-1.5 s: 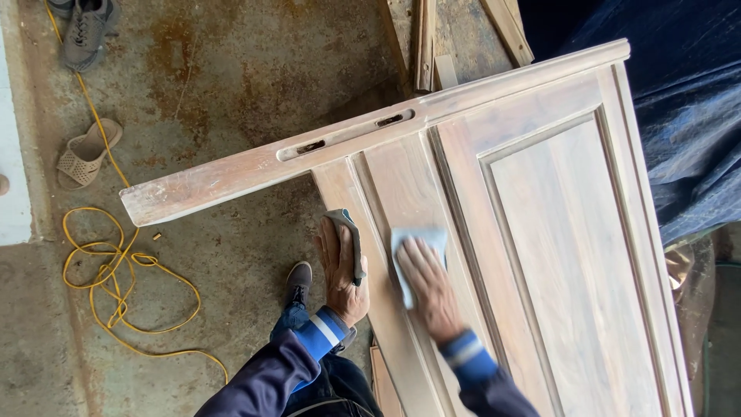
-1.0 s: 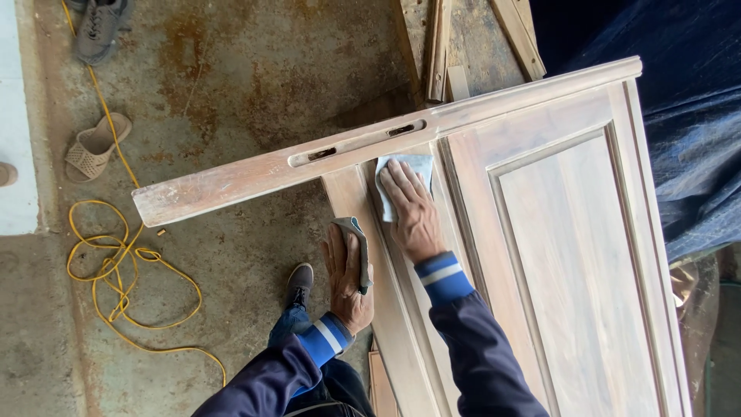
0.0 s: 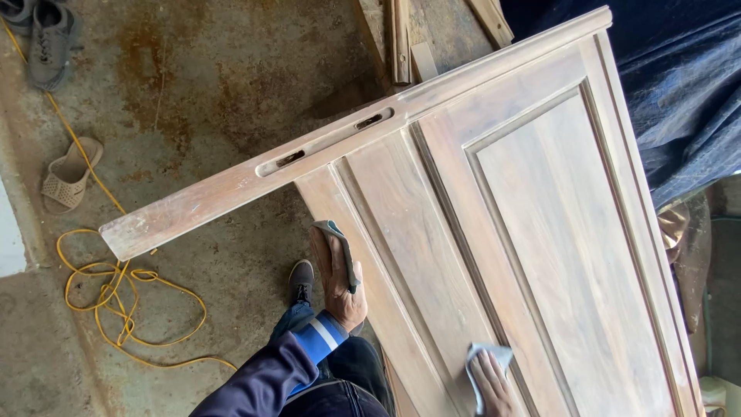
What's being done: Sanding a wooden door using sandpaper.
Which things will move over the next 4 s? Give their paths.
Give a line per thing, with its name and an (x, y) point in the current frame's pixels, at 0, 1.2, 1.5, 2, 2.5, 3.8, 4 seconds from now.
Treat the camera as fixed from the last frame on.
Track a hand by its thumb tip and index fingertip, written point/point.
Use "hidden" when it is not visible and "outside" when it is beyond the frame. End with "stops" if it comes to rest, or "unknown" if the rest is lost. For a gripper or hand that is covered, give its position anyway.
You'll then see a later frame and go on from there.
folded gray sandpaper: (337, 243) (340, 231) (331, 231) (332, 230) (335, 238) (341, 237) (380, 211)
light blue sandpaper: (489, 368) (487, 352) (497, 409) outside (419, 241) (405, 181) (444, 255)
left hand: (357, 263)/(329, 232) (363, 257)/(336, 224) (355, 256)/(327, 223) (357, 249)/(334, 220) (363, 266)/(342, 227) (360, 270)/(355, 221) (388, 235)/(394, 195)
right hand: (478, 376)/(470, 348) (457, 372)/(481, 339) outside/(493, 394) outside (408, 276)/(409, 237) (393, 219)/(391, 180) (418, 278)/(426, 242)

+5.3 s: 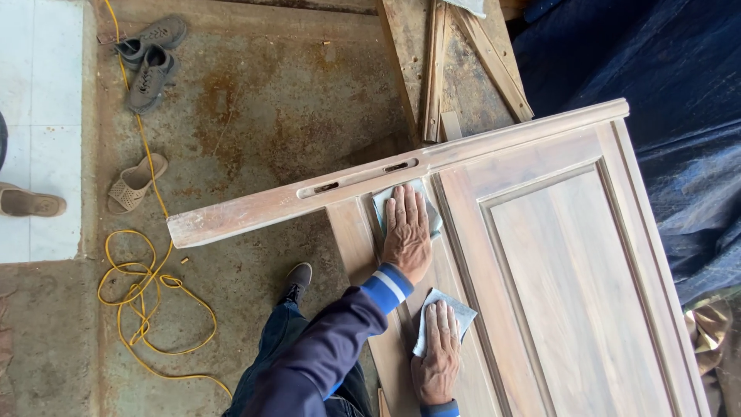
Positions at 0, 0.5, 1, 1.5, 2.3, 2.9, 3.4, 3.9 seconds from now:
folded gray sandpaper: (406, 208) (414, 207) (425, 249) (393, 325) (381, 321) (376, 313) (380, 324) (357, 265)
light blue sandpaper: (445, 317) (472, 383) (471, 384) (423, 200) (421, 222) (389, 214) (389, 222) (399, 222)
left hand: (425, 232)/(417, 194) (433, 235)/(433, 200) (434, 265)/(437, 233) (393, 354)/(400, 316) (382, 349)/(389, 310) (377, 348)/(386, 309) (380, 356)/(389, 319) (365, 291)/(368, 255)
right hand: (427, 346)/(432, 309) (452, 406)/(464, 374) (454, 402)/(462, 371) (411, 228)/(412, 199) (413, 243)/(411, 216) (394, 244)/(373, 214) (393, 243)/(372, 220) (388, 249)/(379, 218)

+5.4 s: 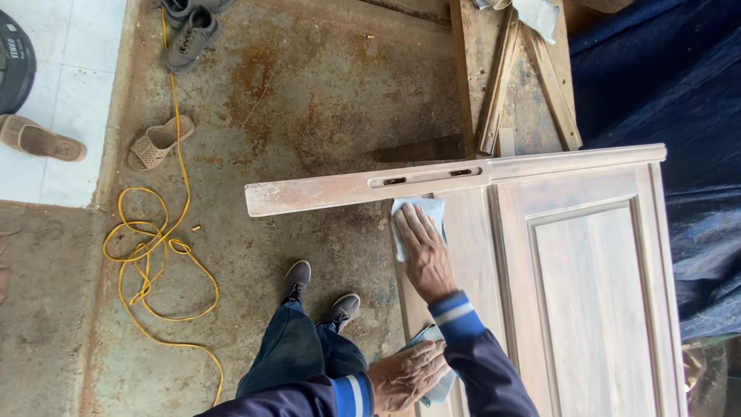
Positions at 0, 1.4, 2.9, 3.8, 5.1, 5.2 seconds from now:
folded gray sandpaper: (430, 363) (431, 197) (426, 196) (428, 183) (433, 264) (428, 255)
light blue sandpaper: (418, 224) (455, 348) (442, 289) (448, 393) (452, 412) outside
left hand: (429, 389)/(447, 362) (422, 228)/(454, 197) (418, 227)/(447, 195) (412, 216)/(450, 189) (430, 288)/(454, 260) (428, 283)/(453, 256)
right hand: (414, 247)/(402, 222) (435, 366)/(441, 334) (428, 305)/(432, 275) (423, 399)/(438, 367) outside/(441, 398) outside

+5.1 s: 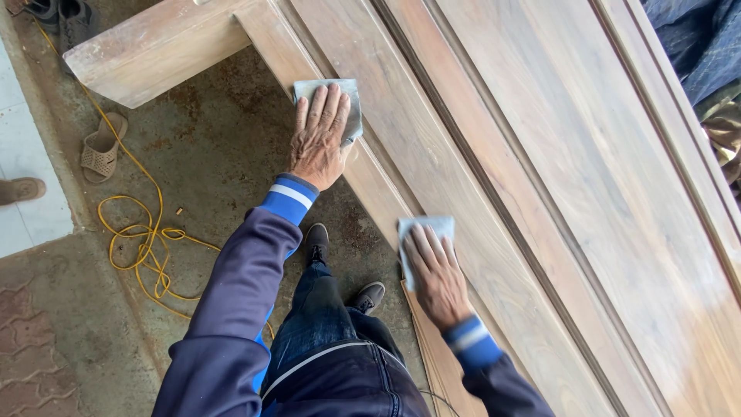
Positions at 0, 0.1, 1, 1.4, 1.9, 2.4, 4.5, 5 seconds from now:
folded gray sandpaper: (330, 111) (319, 105) (314, 96) (321, 91) (319, 89) (320, 86) (299, 84) (275, 80)
light blue sandpaper: (426, 244) (454, 301) (370, 157) (491, 355) (459, 306) (425, 229) outside outside
left hand: (350, 142)/(342, 91) (346, 139)/(337, 87) (343, 125)/(329, 80) (347, 121)/(336, 76) (347, 120)/(336, 73) (347, 122)/(336, 69) (318, 83)/(301, 85) unknown
right hand: (414, 268)/(405, 235) (438, 315)/(431, 281) (358, 188)/(348, 153) (475, 362)/(467, 329) (443, 320)/(438, 287) (410, 251)/(408, 216) (516, 408)/(535, 395) outside

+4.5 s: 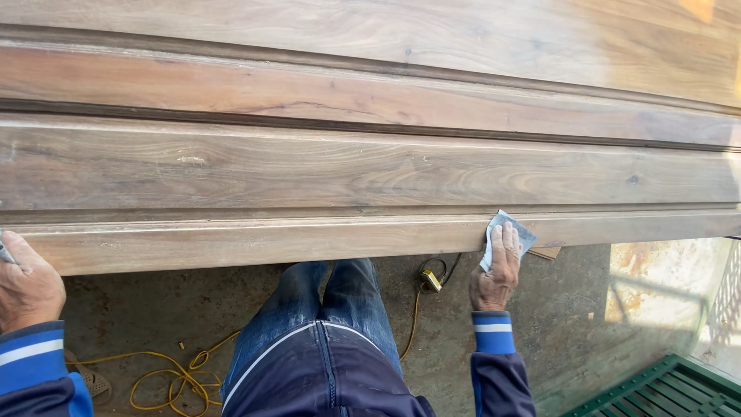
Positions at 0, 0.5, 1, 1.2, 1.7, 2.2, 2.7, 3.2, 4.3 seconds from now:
folded gray sandpaper: (5, 251) outside outside outside outside outside outside outside (113, 348)
light blue sandpaper: (507, 237) (537, 237) (544, 229) (471, 243) (370, 254) (374, 257) (302, 262) outside (261, 168)
right hand: (488, 247)/(490, 226) (517, 246)/(517, 227) (534, 245)/(536, 219) (455, 255)/(462, 231) (369, 279)/(338, 262) (380, 281)/(345, 264) (318, 283)/(276, 273) outside (280, 187)/(250, 173)

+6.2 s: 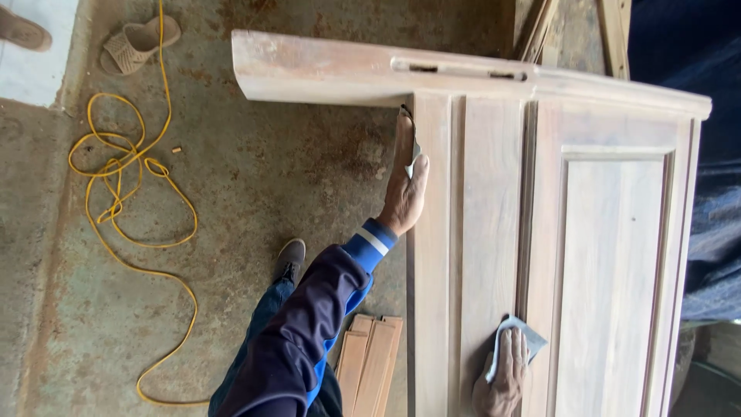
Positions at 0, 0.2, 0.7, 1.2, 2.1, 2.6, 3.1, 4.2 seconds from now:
folded gray sandpaper: (413, 142) (411, 309) (404, 356) (410, 356) outside outside (408, 161) (419, 160)
light blue sandpaper: (515, 344) (513, 335) outside outside outside outside (483, 359) (494, 115)
left hand: (420, 168)/(404, 125) (421, 327)/(407, 273) (413, 381)/(408, 333) (419, 399)/(415, 344) outside outside/(391, 381) (419, 162)/(399, 138) (434, 162)/(408, 136)
right hand: (496, 358)/(508, 336) (493, 344)/(504, 322) outside outside outside outside (469, 350)/(472, 327) (487, 158)/(479, 111)

